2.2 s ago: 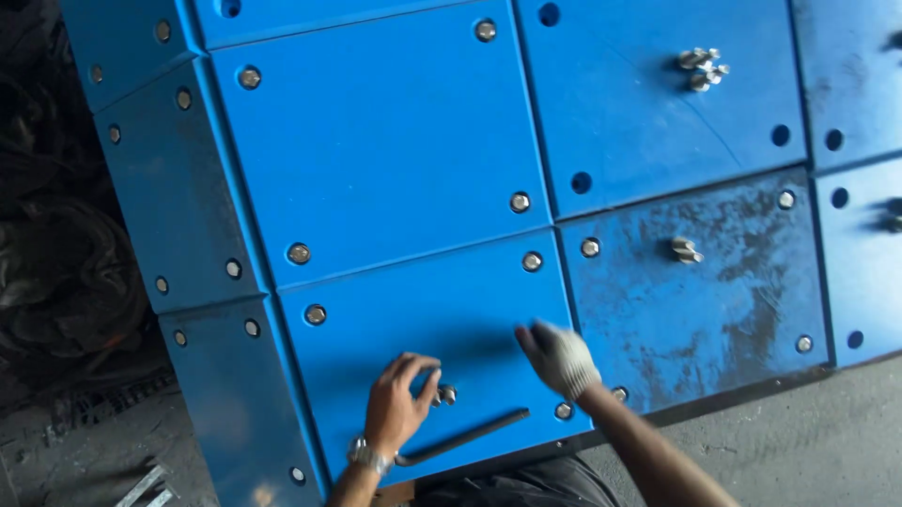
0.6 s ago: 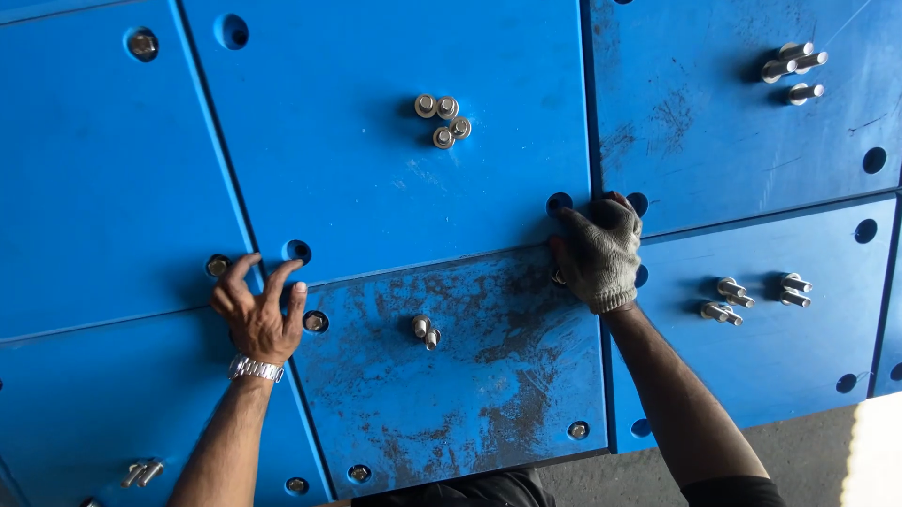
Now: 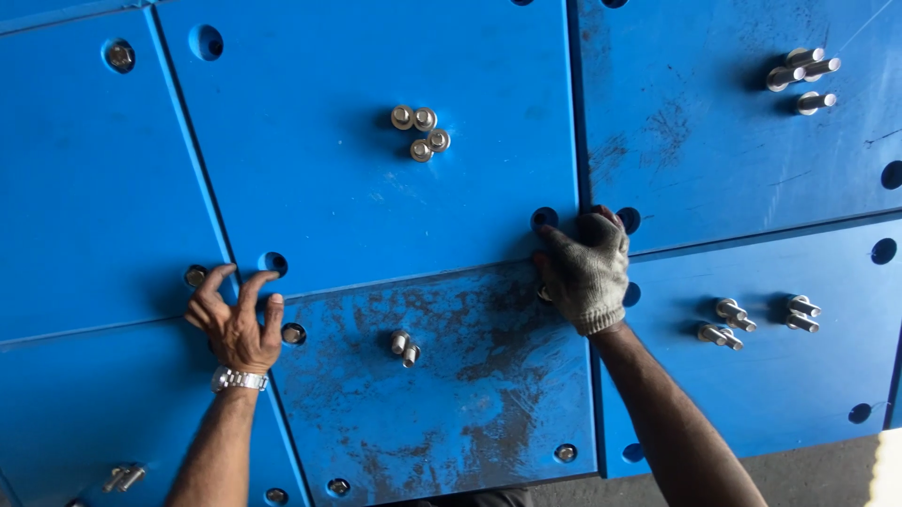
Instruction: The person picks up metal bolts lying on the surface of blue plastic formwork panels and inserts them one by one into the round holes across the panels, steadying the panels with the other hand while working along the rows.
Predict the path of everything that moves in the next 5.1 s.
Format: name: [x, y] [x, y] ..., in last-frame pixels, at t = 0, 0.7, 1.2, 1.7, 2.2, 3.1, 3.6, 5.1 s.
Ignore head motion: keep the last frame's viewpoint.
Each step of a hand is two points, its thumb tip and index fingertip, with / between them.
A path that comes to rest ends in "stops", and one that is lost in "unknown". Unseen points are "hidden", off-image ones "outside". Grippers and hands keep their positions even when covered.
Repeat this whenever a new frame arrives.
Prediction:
steel bolt with washer: [438, 141] [438, 141] [438, 141] [438, 141] [438, 141] [438, 141] [438, 141] [545, 2]
left hand: [282, 294]/[273, 278] [276, 274]/[271, 259] [293, 257]/[269, 236] [303, 246]/[265, 219] [304, 257]/[264, 215] [296, 243]/[264, 191] [291, 260]/[257, 212] [301, 254]/[263, 197]
right hand: [537, 256]/[546, 225] [537, 249]/[549, 218] [568, 236]/[571, 219] [571, 233]/[584, 216] [592, 231]/[627, 194] [564, 218]/[604, 171] [613, 222]/[619, 200] [558, 15]/outside

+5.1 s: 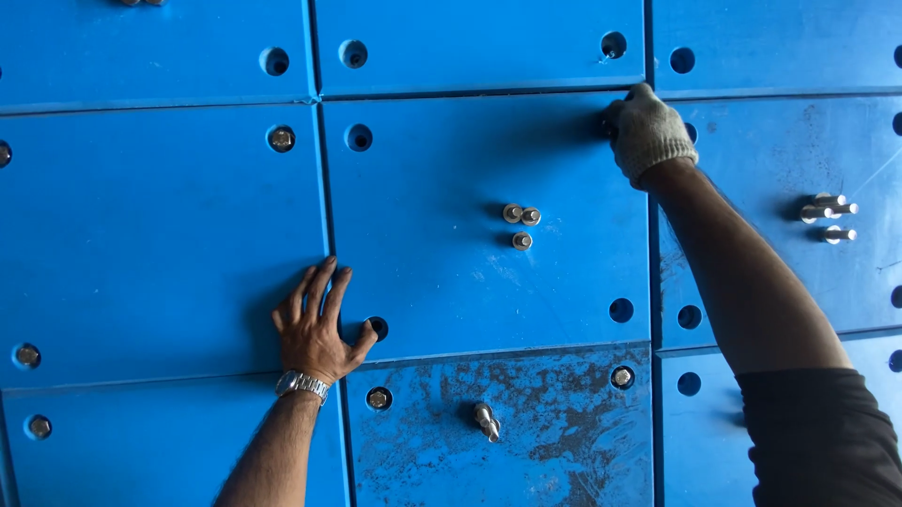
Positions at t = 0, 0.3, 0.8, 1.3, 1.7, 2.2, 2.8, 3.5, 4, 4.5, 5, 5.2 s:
steel bolt with washer: [612, 127] [611, 125] [613, 120] hidden hidden hidden hidden [578, 98] stops
steel bolt with washer: [512, 214] [512, 214] [512, 214] [512, 214] [512, 214] [512, 214] [512, 214] [489, 194] [314, 124] [324, 122] [334, 121] [337, 120]
left hand: [372, 324]/[346, 270] [371, 323]/[347, 269] [372, 321]/[349, 268] [374, 321]/[351, 268] [373, 324]/[351, 270] [372, 321]/[351, 267] [377, 321]/[355, 268] [496, 207]/[490, 182] [323, 126]/[316, 107] [324, 117]/[327, 104] [336, 116]/[324, 112] [337, 120]/[326, 115]
right hand: [616, 134]/[610, 114] [623, 133]/[624, 111] [609, 119]/[625, 111] [617, 113]/[641, 118] [615, 107]/[645, 112] [613, 111]/[648, 114] [620, 110]/[653, 122] [627, 312]/[654, 282] [628, 318]/[655, 294] [626, 318]/[655, 295] [629, 313]/[655, 286] [628, 312]/[656, 285]

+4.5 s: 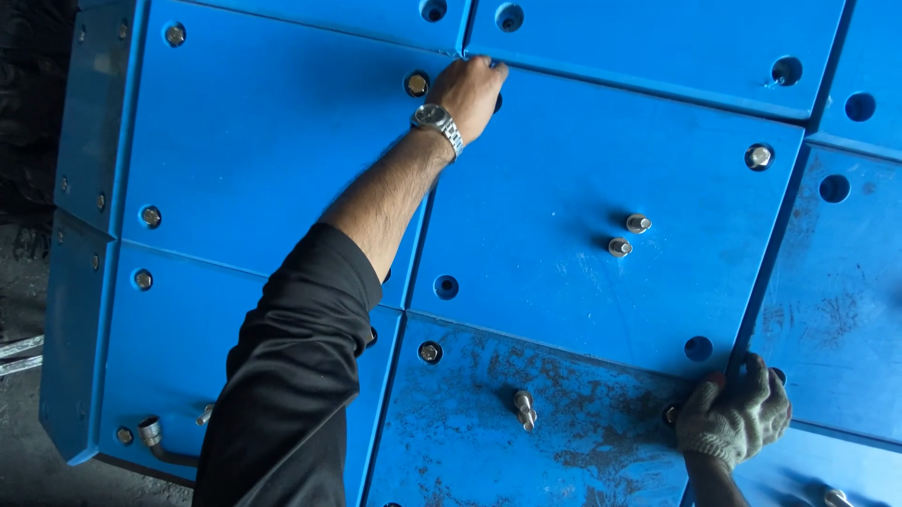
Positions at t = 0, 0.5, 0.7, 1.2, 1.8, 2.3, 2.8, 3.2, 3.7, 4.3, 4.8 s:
left hand: [486, 86]/[492, 74] [495, 87]/[486, 80] [494, 92]/[486, 84] [484, 97]/[490, 88] [484, 105]/[478, 91] [503, 88]/[490, 85] [498, 87]/[494, 73] [481, 97]/[485, 79] [477, 102]/[485, 85] [476, 110]/[478, 91] [622, 270]/[614, 243]
right hand: [711, 378]/[754, 367] [716, 374]/[757, 359] [716, 373]/[759, 358] [713, 374]/[756, 361] [712, 373]/[754, 359] [721, 372]/[760, 356] [716, 371]/[759, 354] [711, 369]/[756, 351] [708, 368]/[749, 348] stops

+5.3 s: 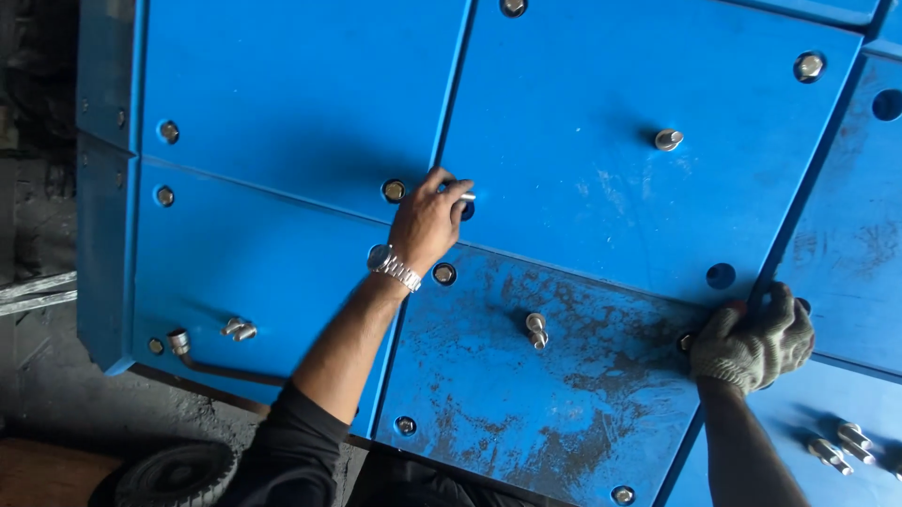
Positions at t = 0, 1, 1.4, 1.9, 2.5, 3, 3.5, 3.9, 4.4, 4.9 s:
steel bolt with washer: [464, 199] [474, 216] [476, 214] [469, 213] [471, 216] [473, 218] [446, 213] [478, 208] [497, 208] [477, 212]
left hand: [465, 205]/[471, 184] [470, 212]/[459, 203] [466, 215]/[465, 203] [447, 218]/[459, 195] [438, 209]/[456, 201] [444, 220]/[445, 211] [422, 228]/[418, 211] [448, 219]/[447, 207] [469, 214]/[476, 200] [462, 219]/[463, 206]
right hand: [731, 314]/[776, 293] [741, 314]/[789, 294] [744, 312]/[795, 294] [733, 309]/[787, 289] [736, 306]/[791, 285] [727, 300]/[784, 280] [718, 296]/[773, 274] [730, 299]/[785, 278] [757, 305]/[803, 292] [679, 167]/[704, 142]

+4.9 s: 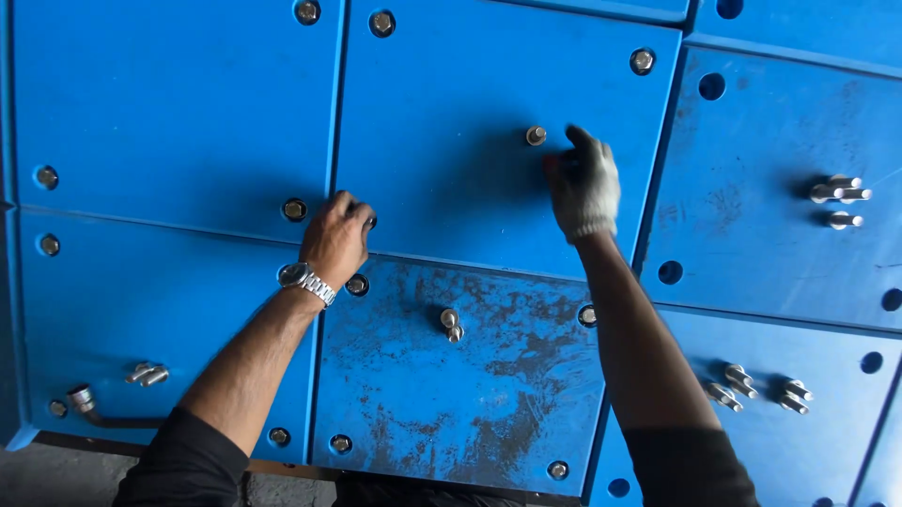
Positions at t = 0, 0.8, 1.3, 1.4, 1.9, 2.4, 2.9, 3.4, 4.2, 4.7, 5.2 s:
steel bolt with washer: [368, 221] [355, 212] [345, 208] [346, 210] [347, 209] [349, 209] [345, 204] [348, 207] [352, 204] [352, 197] hidden
steel bolt with washer: [536, 135] [580, 251] [568, 247] [567, 247] hidden hidden hidden hidden hidden hidden hidden
left hand: [366, 229]/[365, 217] [354, 224]/[349, 205] [356, 217]/[348, 206] [357, 217]/[348, 206] [358, 217]/[349, 204] [359, 214]/[350, 202] [360, 214]/[347, 196] [365, 211]/[352, 202] [357, 205]/[365, 197] [356, 209]/[363, 186] [368, 202]/[370, 189]
right hand: [549, 159]/[567, 135] [591, 258]/[594, 232] [579, 246]/[587, 234] [579, 242]/[596, 239] [571, 229]/[606, 250] [569, 235]/[598, 250] [566, 239]/[594, 254] [584, 229]/[608, 240] [579, 235]/[605, 251] [574, 237]/[601, 234] [580, 236]/[609, 235]

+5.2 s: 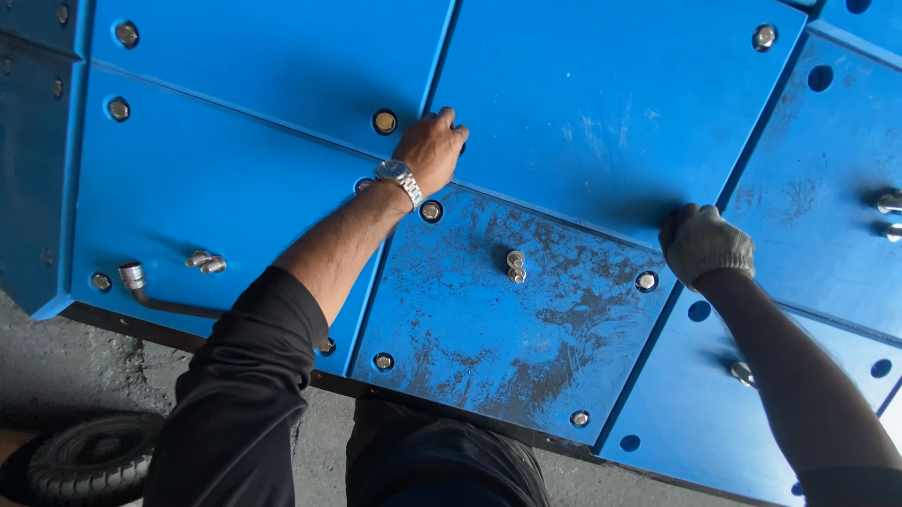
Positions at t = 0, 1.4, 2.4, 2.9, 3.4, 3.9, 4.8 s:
steel bolt with washer: hidden [669, 237] [667, 290] [667, 290] hidden hidden hidden
steel bolt with washer: [514, 259] hidden [489, 455] [573, 506] outside stops
steel bolt with washer: [517, 275] [517, 275] [517, 275] [498, 423] outside stops
left hand: [447, 153]/[451, 140] [498, 344]/[505, 320] [479, 365]/[485, 337] [462, 354]/[476, 341] [548, 419]/[545, 401] [527, 411]/[539, 393] [524, 402]/[542, 390]
right hand: [664, 220]/[688, 224] [653, 226]/[673, 220] [565, 453]/[562, 442] outside/[604, 506] [723, 459]/[738, 450] [718, 483]/[730, 456] [715, 468]/[730, 442]

